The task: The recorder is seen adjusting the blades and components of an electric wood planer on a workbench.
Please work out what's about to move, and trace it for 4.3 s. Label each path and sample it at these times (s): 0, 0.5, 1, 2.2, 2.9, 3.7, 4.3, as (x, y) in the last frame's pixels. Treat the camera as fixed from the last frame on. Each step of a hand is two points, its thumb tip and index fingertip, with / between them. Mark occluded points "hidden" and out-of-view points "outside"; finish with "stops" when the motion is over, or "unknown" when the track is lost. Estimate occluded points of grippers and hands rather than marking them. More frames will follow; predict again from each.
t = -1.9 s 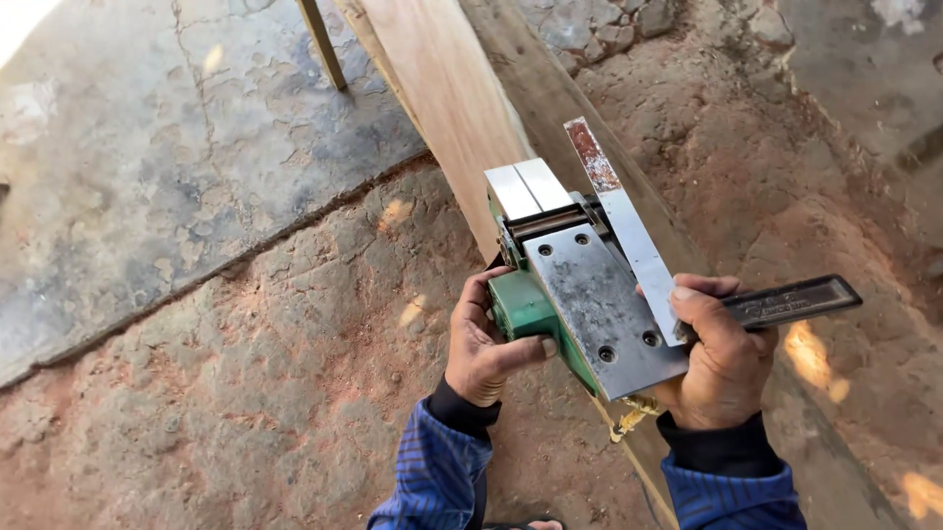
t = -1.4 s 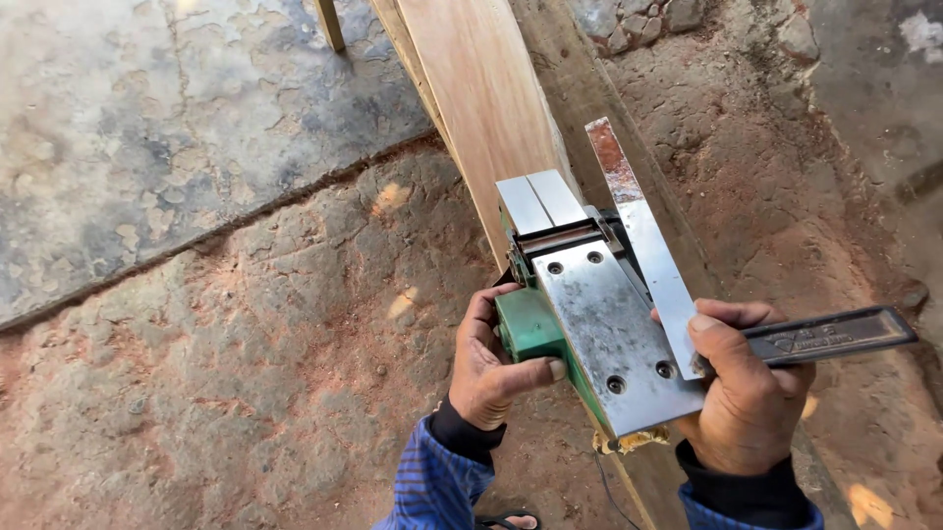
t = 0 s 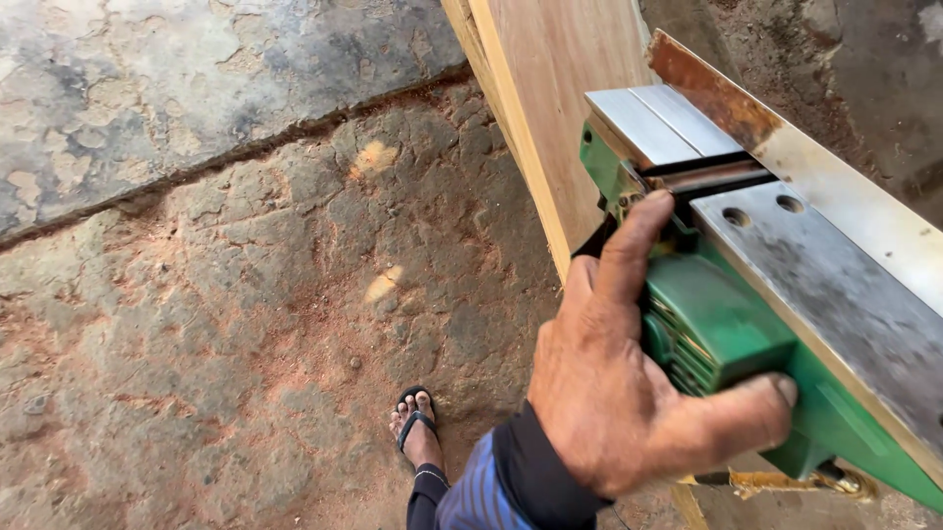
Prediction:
green electric wood planer: (774, 280) (676, 183) (709, 208) outside (639, 500) (620, 502) (619, 512)
left hand: (770, 405)/(650, 198) (704, 291)/(632, 159) (691, 326)/(603, 169) outside/(467, 415) (565, 495)/(446, 388) (544, 496)/(437, 395) (549, 496)/(452, 392)

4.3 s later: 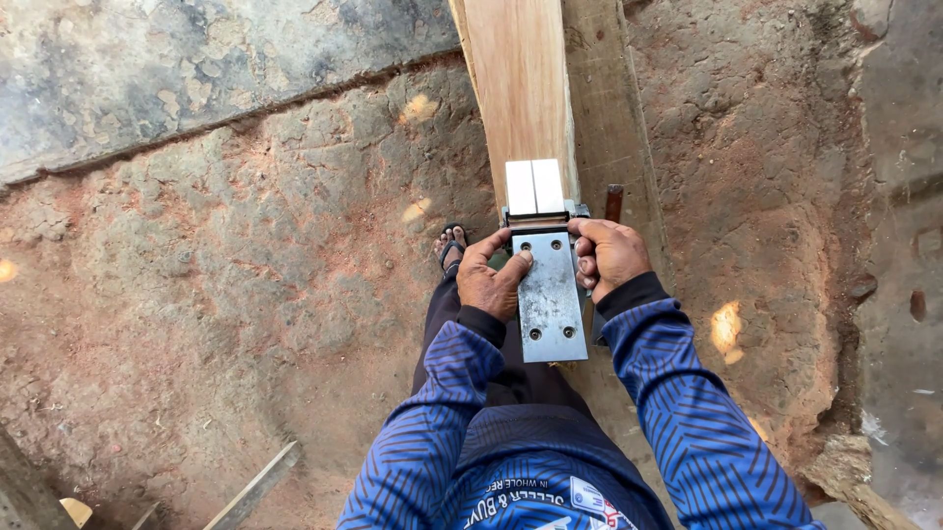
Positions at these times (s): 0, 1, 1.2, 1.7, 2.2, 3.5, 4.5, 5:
green electric wood planer: (544, 266) (543, 269) (544, 268) (541, 268) (542, 266) (565, 181) (546, 204) (543, 197)
rusty steel try square with black handle: (613, 205) (613, 205) (613, 205) (613, 205) (613, 205) (680, 143) hidden hidden
left hand: (527, 255)/(507, 233) (527, 256)/(507, 234) (526, 257)/(506, 234) (525, 258)/(503, 231) (523, 257)/(503, 230) (546, 194)/(520, 156) (539, 222)/(521, 176) (539, 226)/(522, 178)
right hand: (584, 223)/(574, 226) (585, 227)/(576, 230) (601, 219)/(601, 228) (585, 226)/(588, 239) (636, 276)/(626, 301) (750, 215)/(750, 217) unknown

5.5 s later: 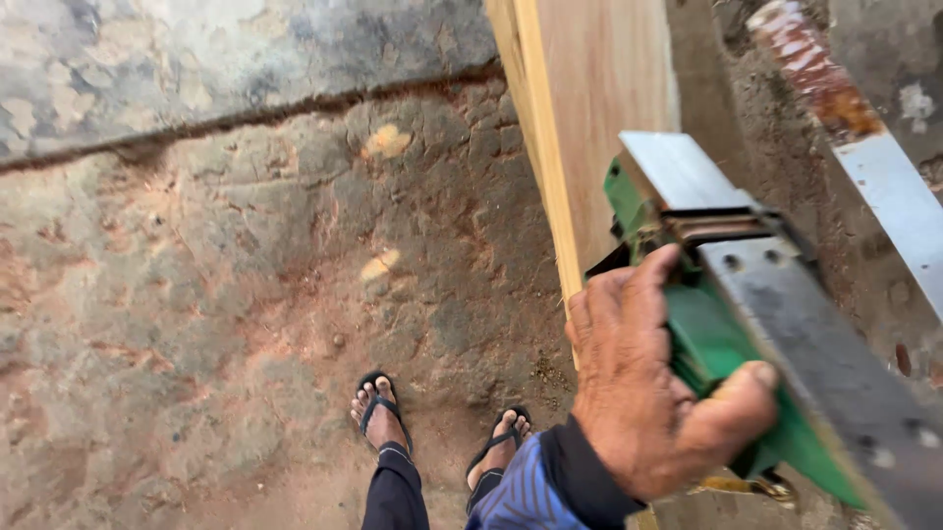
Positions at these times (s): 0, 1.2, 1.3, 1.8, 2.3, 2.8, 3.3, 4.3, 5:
green electric wood planer: (751, 324) (783, 439) (718, 416) (677, 424) (703, 400) (703, 401) (686, 400) (677, 397) (669, 391)
left hand: (752, 389)/(666, 260) outside/(645, 348) (685, 522)/(628, 341) (631, 434)/(584, 336) (638, 411)/(593, 307) (633, 415)/(589, 312) (620, 408)/(579, 313) (613, 405)/(574, 312) (577, 322)/(554, 304)

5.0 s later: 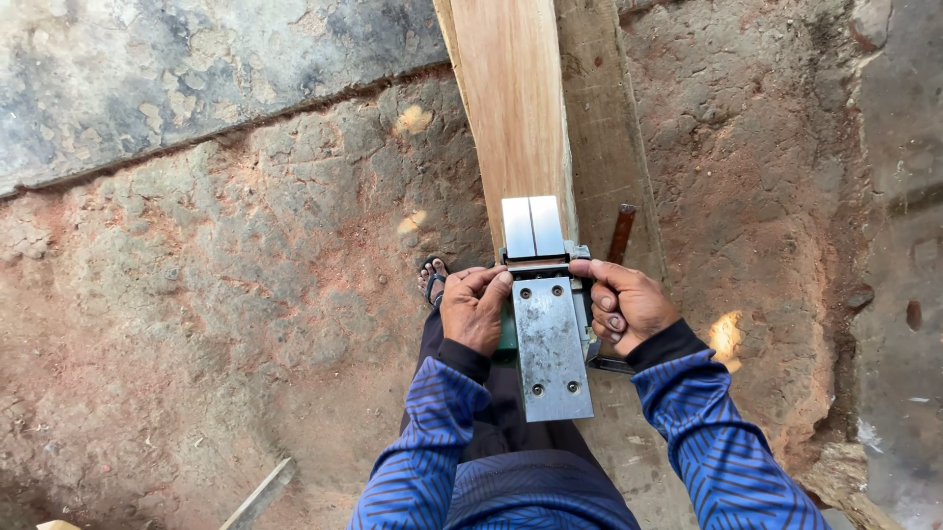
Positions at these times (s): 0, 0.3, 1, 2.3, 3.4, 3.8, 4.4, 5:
left hand: (506, 277)/(502, 270) (507, 271)/(501, 269) (504, 268)/(499, 269) (504, 265)/(497, 265) (499, 298)/(492, 260) (503, 283)/(498, 267) (509, 285)/(501, 268) (514, 291)/(527, 260)
right hand: (599, 263)/(574, 268) (597, 262)/(575, 268) (595, 260)/(574, 266) (593, 256)/(571, 262) (595, 255)/(598, 267) (592, 253)/(594, 263) (589, 254)/(593, 266) (586, 247)/(598, 268)

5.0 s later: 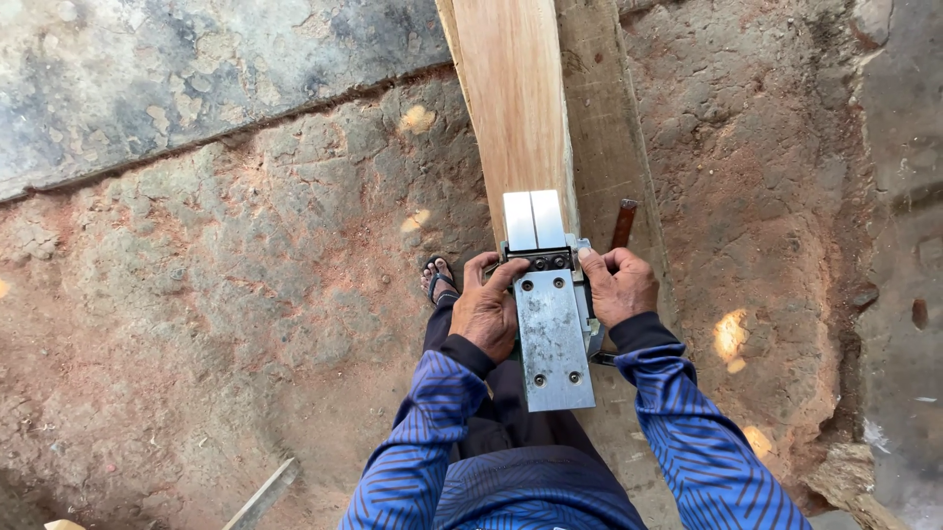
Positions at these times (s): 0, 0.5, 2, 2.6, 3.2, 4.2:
rusty steel try square with black handle: (620, 234) (620, 234) (620, 234) (620, 234) (620, 234) (618, 298)
left hand: (511, 296)/(524, 266) (514, 299)/(527, 269) (505, 300)/(506, 239) (503, 293)/(495, 235) (502, 293)/(491, 242) (511, 293)/(507, 249)
right hand: (583, 253)/(595, 274) (580, 254)/(597, 272) (539, 262)/(552, 254) (592, 248)/(600, 257) (594, 260)/(601, 258) (617, 348)/(608, 369)

